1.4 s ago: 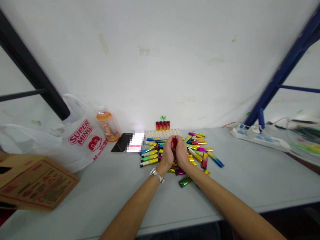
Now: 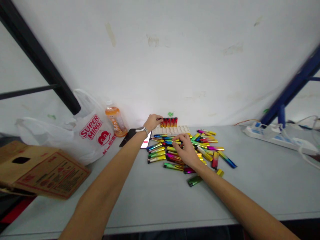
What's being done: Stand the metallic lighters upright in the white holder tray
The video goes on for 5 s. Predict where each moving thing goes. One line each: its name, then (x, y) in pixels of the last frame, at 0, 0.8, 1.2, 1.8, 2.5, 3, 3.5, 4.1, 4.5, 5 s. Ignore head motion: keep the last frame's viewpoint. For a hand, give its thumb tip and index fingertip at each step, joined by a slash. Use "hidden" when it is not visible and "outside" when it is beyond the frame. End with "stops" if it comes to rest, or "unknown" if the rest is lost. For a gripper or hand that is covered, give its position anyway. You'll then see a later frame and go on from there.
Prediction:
red and gold metallic lighter: hidden hidden hidden hidden hidden (169, 156) (181, 132) (188, 140) stops
left hand: (163, 121)/(165, 121) (164, 120)/(164, 120) (163, 120)/(163, 119) (161, 120)/(163, 119) (158, 123)/(162, 119) (159, 137)/(161, 135) (163, 139)/(166, 138) (168, 142)/(171, 141) stops
right hand: (174, 143)/(172, 142) (174, 141)/(174, 142) (173, 142)/(173, 143) (173, 142)/(173, 145) (174, 155)/(174, 155) (170, 163)/(176, 160) (182, 126)/(181, 130) (186, 132)/(186, 144) (184, 135)/(185, 145) (185, 131)/(184, 146)

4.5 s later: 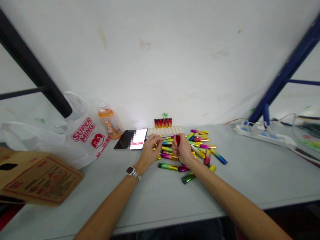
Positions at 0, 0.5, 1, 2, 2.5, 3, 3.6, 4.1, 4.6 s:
red and gold metallic lighter: (178, 140) (178, 141) (177, 141) (175, 125) (172, 123) stops
red and gold metallic lighter: hidden hidden hidden hidden hidden hidden hidden (157, 142) (159, 134)
left hand: (161, 142)/(165, 141) (161, 142)/(165, 141) (162, 143)/(165, 142) (162, 143)/(165, 143) (159, 142)/(163, 142) (155, 140)/(158, 139) (150, 138)/(153, 137) (151, 139)/(154, 138) (146, 136)/(149, 134)
right hand: (177, 135)/(177, 144) (178, 131)/(176, 145) (176, 135)/(176, 144) (175, 124)/(174, 123) (174, 122)/(171, 122) (174, 120)/(171, 121) (175, 126)/(172, 119) (160, 146)/(158, 143) (157, 138)/(157, 137)

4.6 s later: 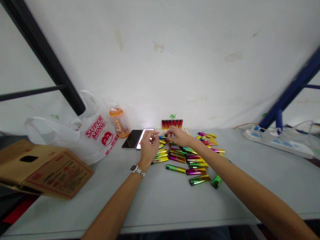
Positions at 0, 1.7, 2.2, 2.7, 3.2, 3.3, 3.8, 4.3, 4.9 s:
red and gold metallic lighter: (169, 135) hidden hidden (182, 142) (173, 139) (166, 133) (160, 124) stops
left hand: (157, 136)/(159, 134) (168, 142)/(171, 142) (169, 142)/(172, 142) (175, 142)/(175, 140) (171, 136)/(169, 135) (165, 129)/(163, 129) (162, 123)/(162, 121) (161, 122)/(162, 122) (161, 124)/(163, 122)

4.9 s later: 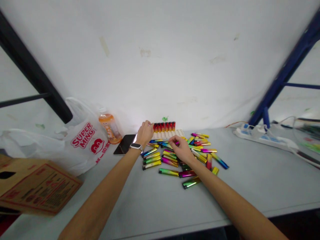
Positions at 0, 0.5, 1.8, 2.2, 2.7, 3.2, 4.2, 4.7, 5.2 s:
red and gold metallic lighter: hidden (200, 142) (181, 143) (180, 146) (181, 147) (182, 147) (182, 137) (177, 126) (178, 126)
left hand: (153, 128)/(155, 125) (187, 139)/(188, 141) (174, 145)/(176, 146) (175, 148)/(178, 149) stops
right hand: (171, 142)/(169, 143) (206, 146)/(197, 143) (181, 135)/(180, 147) (181, 140)/(180, 150) (182, 139)/(181, 151) (182, 141)/(181, 151) (180, 135)/(181, 138) (178, 125)/(178, 123) (179, 126)/(176, 126)

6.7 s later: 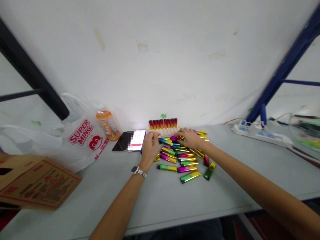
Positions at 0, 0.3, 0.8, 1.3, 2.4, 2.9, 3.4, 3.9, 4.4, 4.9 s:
red and gold metallic lighter: (206, 161) (206, 161) (206, 161) (207, 152) (173, 135) (176, 138) (177, 137) (177, 137) (181, 132) (182, 122)
left hand: (157, 134)/(160, 136) (159, 134)/(163, 139) (194, 148)/(194, 150) (203, 156)/(203, 157) (175, 137)/(175, 138) (178, 140)/(178, 142) (179, 140)/(179, 142) (180, 139)/(179, 144) (177, 139)/(177, 136) (178, 140)/(178, 143)
right hand: (178, 140)/(176, 138) (180, 140)/(176, 136) (211, 153)/(205, 149) (210, 157)/(206, 154) (173, 128)/(174, 140) (177, 130)/(176, 141) (178, 132)/(176, 142) (179, 132)/(177, 141) (179, 128)/(178, 133) (182, 121)/(181, 119)

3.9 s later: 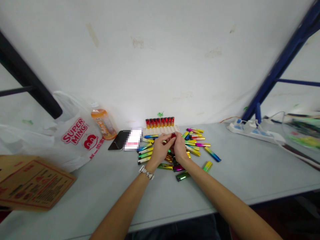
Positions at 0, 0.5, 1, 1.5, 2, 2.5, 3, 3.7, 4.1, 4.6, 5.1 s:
red and gold metallic lighter: (173, 136) (177, 131) (179, 121) stops
red and gold metallic lighter: (198, 138) (198, 138) hidden hidden hidden hidden (198, 136) (188, 131) (164, 131) (167, 140) (168, 141)
left hand: (176, 138)/(175, 143) (173, 137)/(173, 135) (173, 139)/(174, 142) (173, 140)/(174, 143) (172, 139)/(173, 143) (178, 141)/(178, 144) (193, 137)/(192, 140) (184, 132)/(184, 130) (160, 137)/(161, 132) (162, 141)/(165, 142) (162, 142)/(165, 142)
right hand: (175, 131)/(173, 140) (175, 126)/(174, 132) (179, 120)/(178, 118) (177, 120)/(174, 119) (178, 119)/(176, 120) (192, 128)/(187, 127) (203, 139)/(199, 137) (186, 133)/(186, 133) (161, 131)/(163, 135) (169, 132)/(167, 143) (170, 130)/(167, 145)

